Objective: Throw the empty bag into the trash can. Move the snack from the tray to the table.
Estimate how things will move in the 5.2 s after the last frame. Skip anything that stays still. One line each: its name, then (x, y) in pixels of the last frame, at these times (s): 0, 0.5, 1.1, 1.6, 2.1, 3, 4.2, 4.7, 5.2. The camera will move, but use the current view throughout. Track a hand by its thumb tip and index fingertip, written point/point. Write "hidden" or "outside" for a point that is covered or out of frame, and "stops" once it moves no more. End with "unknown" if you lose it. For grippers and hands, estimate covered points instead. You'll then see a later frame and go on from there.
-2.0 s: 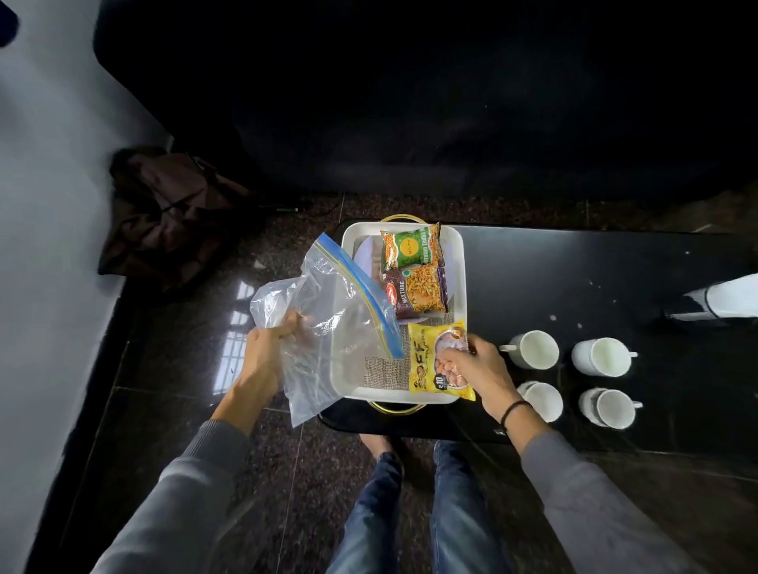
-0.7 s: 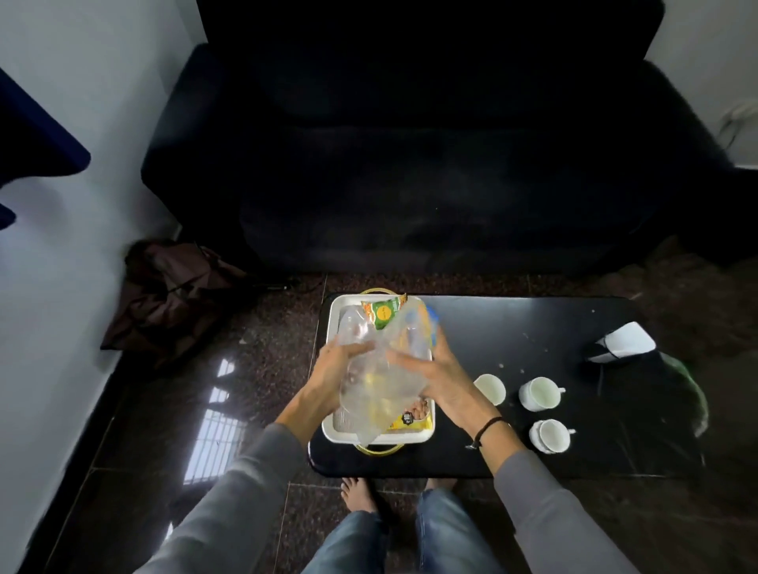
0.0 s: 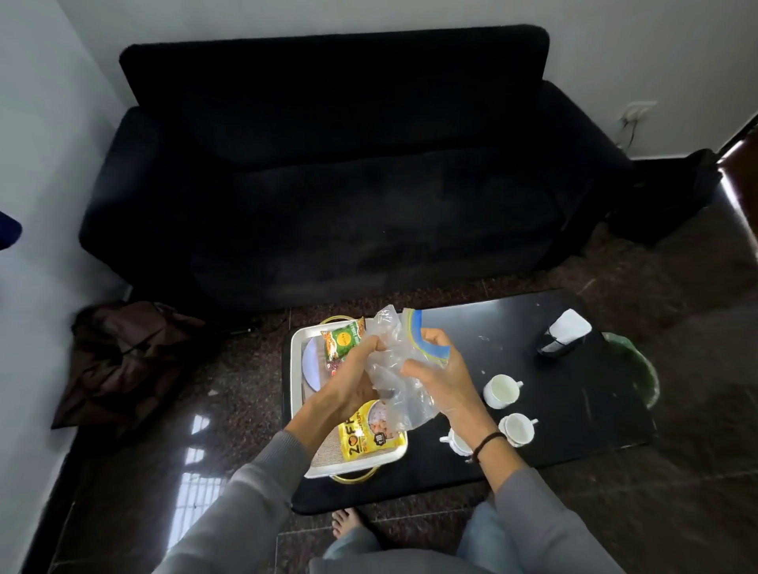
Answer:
clear zip bag with blue seal: (400, 365) (509, 327) (620, 301) (681, 343) (657, 361) (638, 355) hidden hidden hidden
yellow Zoff soya chunks packet: (370, 431) (370, 431) (370, 431) (370, 431) (370, 431) (370, 431) (370, 431) (368, 422) (361, 409)
left hand: (385, 348)/(400, 355) (491, 317)/(504, 318) (606, 293)/(613, 297) (676, 331)/(667, 329) (650, 353)/(644, 350) (643, 360)/(647, 360) (450, 364)/(453, 359) (358, 414)/(333, 412) (348, 400)/(350, 403)
right hand: (399, 367)/(408, 340) (509, 334)/(545, 292) (608, 311)/(628, 274) (673, 345)/(684, 338) (652, 365)/(677, 362) (642, 364)/(642, 367) (454, 356)/(453, 357) (378, 412)/(374, 394) (368, 410)/(372, 381)

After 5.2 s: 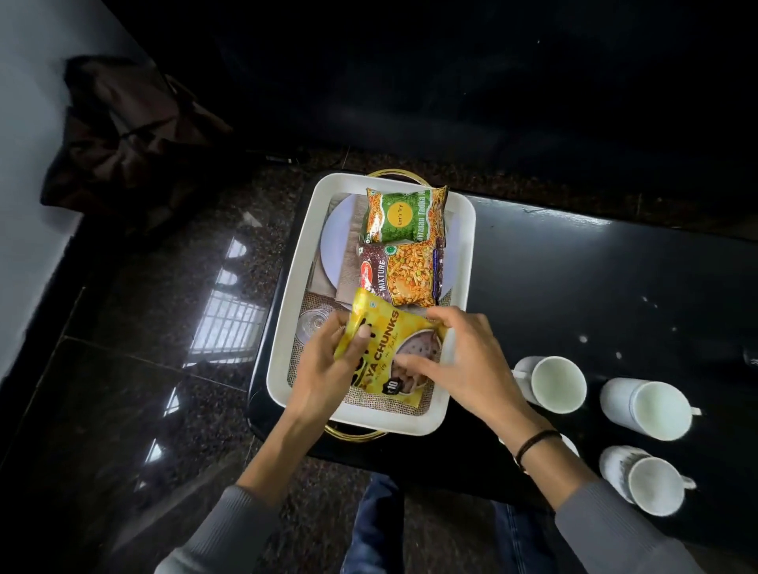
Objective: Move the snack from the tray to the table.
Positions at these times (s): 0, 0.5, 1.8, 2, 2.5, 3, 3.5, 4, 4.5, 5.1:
yellow Zoff soya chunks packet: (388, 349) (405, 337) (505, 283) (530, 287) (550, 273) (543, 256) stops
maroon Haldiram's mixture packet: (400, 273) (400, 273) (400, 273) (400, 273) (400, 273) (400, 273) (407, 274) (403, 283) (419, 272) (516, 287)
left hand: (369, 329)/(372, 333) (367, 277)/(389, 286) (500, 279)/(496, 274) (537, 264)/(512, 266) (542, 242)/(527, 252) (514, 275)/(517, 243) (432, 274)/(433, 251) (381, 283)/(371, 288) (411, 277)/(402, 268) (511, 279)/(505, 286)
right hand: (398, 358)/(424, 308) (468, 297)/(454, 312) (519, 300)/(508, 279) (544, 286)/(532, 278) (573, 262)/(571, 264) (552, 267)/(554, 255) (463, 271)/(458, 265) (403, 302)/(419, 286) (447, 294)/(444, 266) (543, 284)/(528, 285)

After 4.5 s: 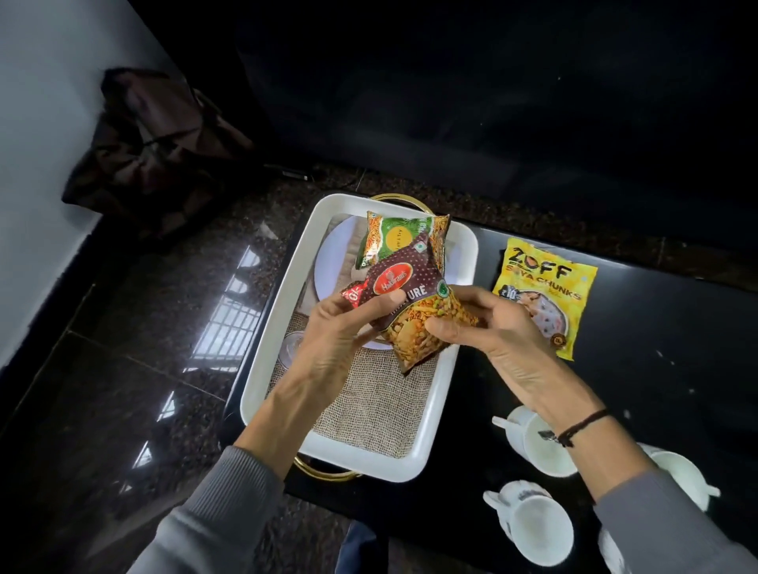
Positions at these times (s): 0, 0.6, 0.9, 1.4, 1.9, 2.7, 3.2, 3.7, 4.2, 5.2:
maroon Haldiram's mixture packet: (409, 303) (514, 329) (579, 337) (639, 327) (633, 324) stops
green tadka mix packet: (403, 238) (403, 238) (403, 238) (403, 238) (403, 238) (403, 238) (389, 260) (439, 263) (566, 295) (723, 353)
left hand: (397, 309)/(390, 298) (507, 321)/(502, 327) (590, 319)/(563, 315) (618, 315)/(602, 304) (579, 338)/(567, 298) (443, 292)/(432, 275) (387, 250)/(374, 260) (436, 257)/(425, 246) (544, 269)/(554, 293) (721, 353)/(702, 330)
right hand: (433, 331)/(436, 299) (541, 330)/(527, 328) (598, 335)/(588, 327) (664, 321)/(672, 314) (604, 355)/(609, 314) (455, 287)/(466, 248) (392, 279)/(405, 249) (443, 268)/(444, 259) (591, 291)/(577, 291) (739, 358)/(756, 352)

